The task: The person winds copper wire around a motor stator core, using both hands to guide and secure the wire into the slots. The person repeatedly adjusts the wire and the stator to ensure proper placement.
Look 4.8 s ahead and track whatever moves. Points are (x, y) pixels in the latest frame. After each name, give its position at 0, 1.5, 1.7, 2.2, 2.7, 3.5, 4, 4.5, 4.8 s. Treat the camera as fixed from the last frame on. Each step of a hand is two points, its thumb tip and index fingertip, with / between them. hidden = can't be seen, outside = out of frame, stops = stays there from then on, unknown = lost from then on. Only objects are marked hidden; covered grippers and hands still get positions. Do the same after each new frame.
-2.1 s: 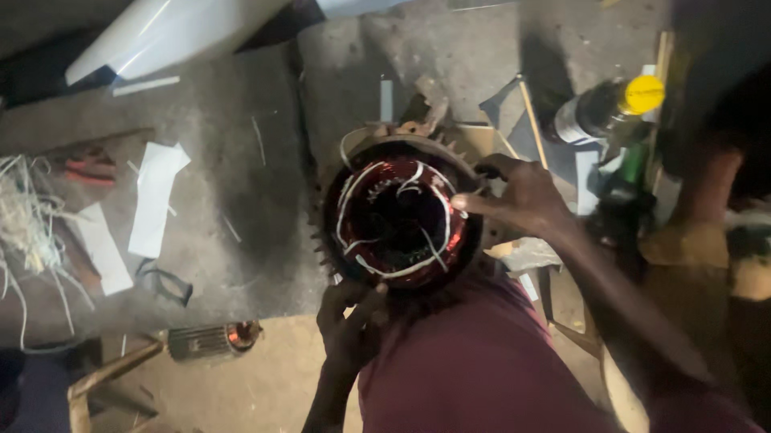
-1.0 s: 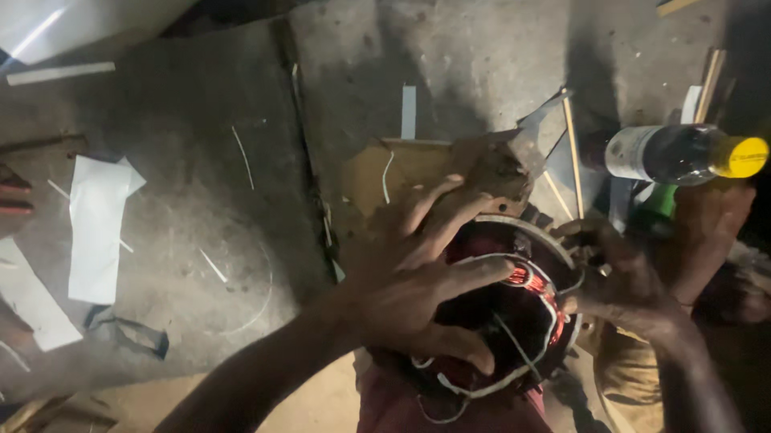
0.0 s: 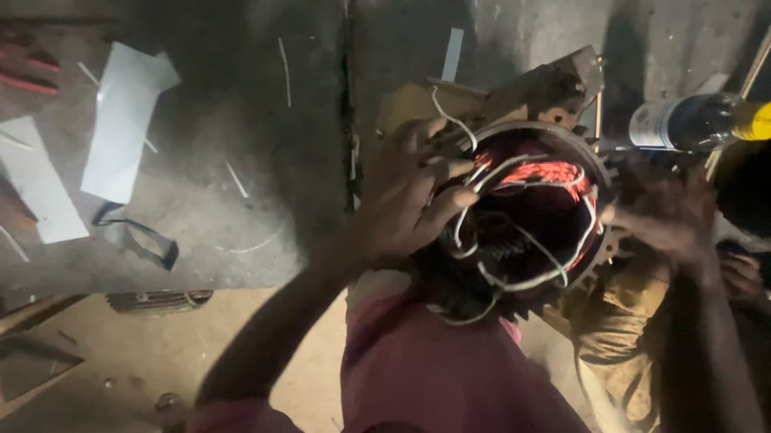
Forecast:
finned motor stator with copper windings: (518, 220) (480, 223) (479, 221) (490, 221) (513, 208) (522, 224) (508, 231) (518, 226) (518, 222)
left hand: (471, 200)/(468, 161) (457, 293)/(436, 238) (456, 293)/(430, 242) (501, 199)/(511, 122) (431, 156)/(438, 122) (467, 165)/(463, 125) (477, 177)/(464, 140) (475, 165)/(464, 129) (474, 159)/(462, 131)
right hand: (597, 221)/(629, 174) (541, 217)/(551, 160) (537, 217)/(548, 164) (535, 209)/(545, 151) (593, 189)/(616, 139) (699, 221)/(725, 194) (535, 187)/(512, 177) (572, 158)/(536, 122) (569, 168)/(523, 132)

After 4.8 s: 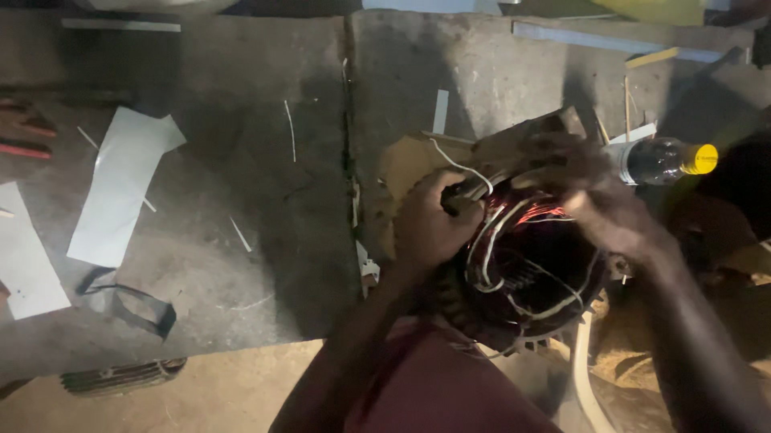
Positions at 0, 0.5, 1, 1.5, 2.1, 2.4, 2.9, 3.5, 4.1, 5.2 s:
finned motor stator with copper windings: (528, 255) (532, 255) (526, 253) (531, 241) (526, 241) (523, 241) (509, 238) (524, 247) (529, 248) (534, 255)
left hand: (478, 200)/(463, 177) (477, 196)/(463, 172) (477, 190)/(460, 170) (482, 187)/(464, 166) (474, 184)/(456, 169) (465, 182)/(457, 163) (453, 181)/(453, 168) (472, 191)/(455, 172) (479, 189)/(468, 170) (492, 193)/(469, 164)
right hand: (577, 205)/(519, 176) (545, 211)/(503, 191) (519, 206)/(494, 186) (456, 324)/(474, 267) (474, 356)/(512, 309) (463, 349)/(503, 304) (523, 332)/(553, 294) (549, 268)/(615, 255) (604, 275)/(641, 264) (552, 200)/(513, 185)

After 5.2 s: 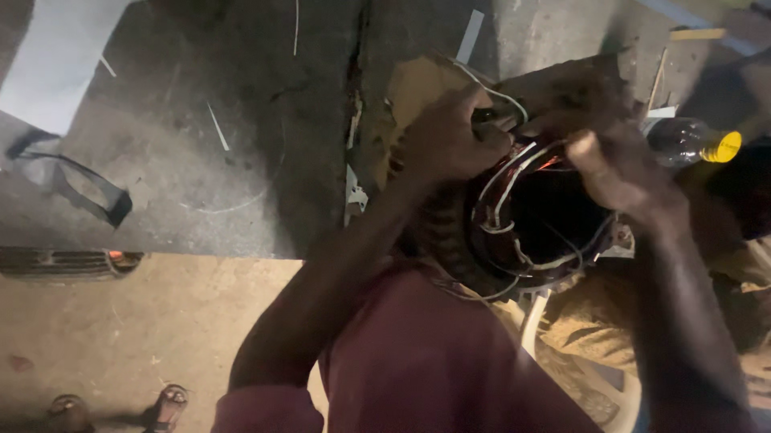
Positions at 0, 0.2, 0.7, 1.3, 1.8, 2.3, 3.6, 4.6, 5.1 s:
finned motor stator with copper windings: (536, 210) (537, 208) (538, 196) (537, 201) (524, 196) (520, 193) (518, 180) (494, 181) (506, 186)
left hand: (506, 139)/(489, 103) (508, 138)/(489, 102) (517, 133)/(490, 103) (502, 131)/(493, 102) (482, 127)/(468, 109) (480, 129)/(462, 112) (496, 308)/(505, 242) (480, 261)/(488, 239) (478, 265)/(485, 241)
right hand: (587, 147)/(535, 132) (555, 151)/(542, 124) (495, 244)/(526, 180) (494, 298)/(552, 248) (488, 324)/(505, 262) (537, 288)/(561, 245) (503, 249)/(511, 231) (506, 274)/(518, 250) (588, 214)/(577, 182)

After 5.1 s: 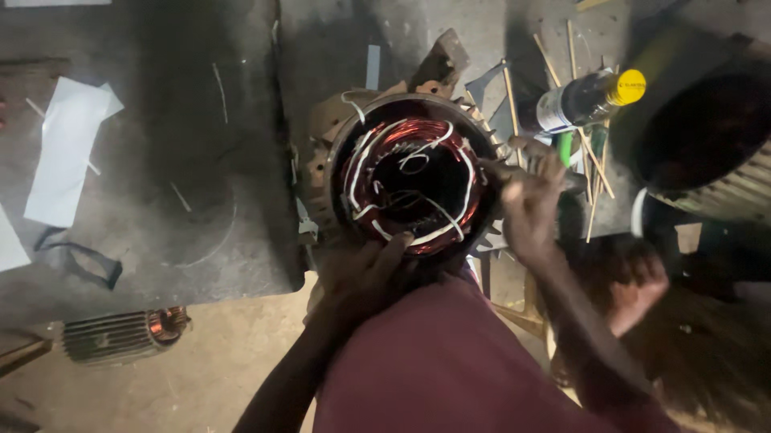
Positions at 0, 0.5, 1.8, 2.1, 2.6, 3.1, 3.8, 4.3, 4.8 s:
finned motor stator with copper windings: (412, 180) (414, 179) (406, 208) (412, 215) (424, 151) (410, 146) (404, 146) (398, 157) (405, 173)
left hand: (413, 263)/(406, 236) (411, 268)/(409, 231) (314, 225)/(288, 202) (311, 189)/(299, 171) (343, 99)/(332, 55) (451, 262)/(440, 204) (445, 251)/(443, 196) (427, 256)/(428, 222) (418, 258)/(434, 232)
right hand: (492, 186)/(488, 160) (428, 144)/(444, 109) (461, 262)/(496, 143) (487, 281)/(524, 161) (418, 278)/(481, 214) (451, 285)/(460, 200) (412, 281)/(458, 197) (441, 222)/(463, 168) (515, 147)/(486, 132)

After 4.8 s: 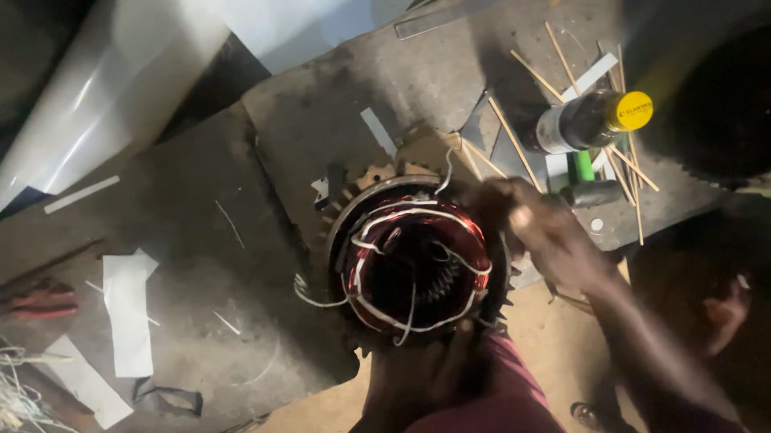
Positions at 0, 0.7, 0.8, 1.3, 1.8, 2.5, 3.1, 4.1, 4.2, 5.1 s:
finned motor stator with copper windings: (416, 265) (421, 262) (423, 259) (414, 272) (417, 263) (419, 266) (415, 256) (416, 251) (418, 252) (439, 248)
left hand: (454, 345)/(461, 320) (484, 335)/(479, 303) (484, 327)/(480, 301) (484, 335)/(481, 295) (474, 332)/(470, 299) (472, 325)/(473, 294) (469, 324)/(462, 299) (459, 316)/(460, 307) (463, 324)/(463, 301) (348, 341)/(306, 266)
right hand: (519, 215)/(487, 189) (463, 197)/(444, 162) (454, 199)/(439, 159) (367, 186)/(345, 182) (372, 202)/(347, 199) (389, 224)/(369, 210) (344, 200)/(335, 197) (418, 143)/(411, 136) (424, 144)/(415, 133) (560, 203)/(573, 221)

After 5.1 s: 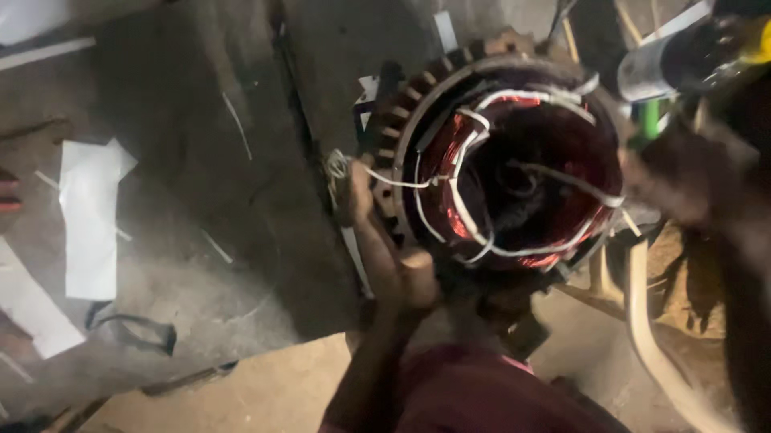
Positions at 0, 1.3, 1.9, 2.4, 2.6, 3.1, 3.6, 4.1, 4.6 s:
finned motor stator with copper windings: (512, 174) (503, 172) (520, 205) (528, 212) stops
left hand: (415, 257)/(353, 170) (294, 193)/(279, 173) (346, 93)/(329, 45) (355, 19)/outside (349, 11)/outside (289, 183)/(281, 147) (481, 338)/(499, 331) (491, 307)/(507, 296) (508, 296)/(528, 289)
right hand: (622, 159)/(625, 184) (615, 95)/(573, 93) (627, 186)/(600, 159) (626, 231)/(581, 197) (574, 269)/(539, 254) (542, 357)/(534, 354) (466, 297)/(455, 276) (534, 354)/(527, 326) (577, 373)/(559, 360)

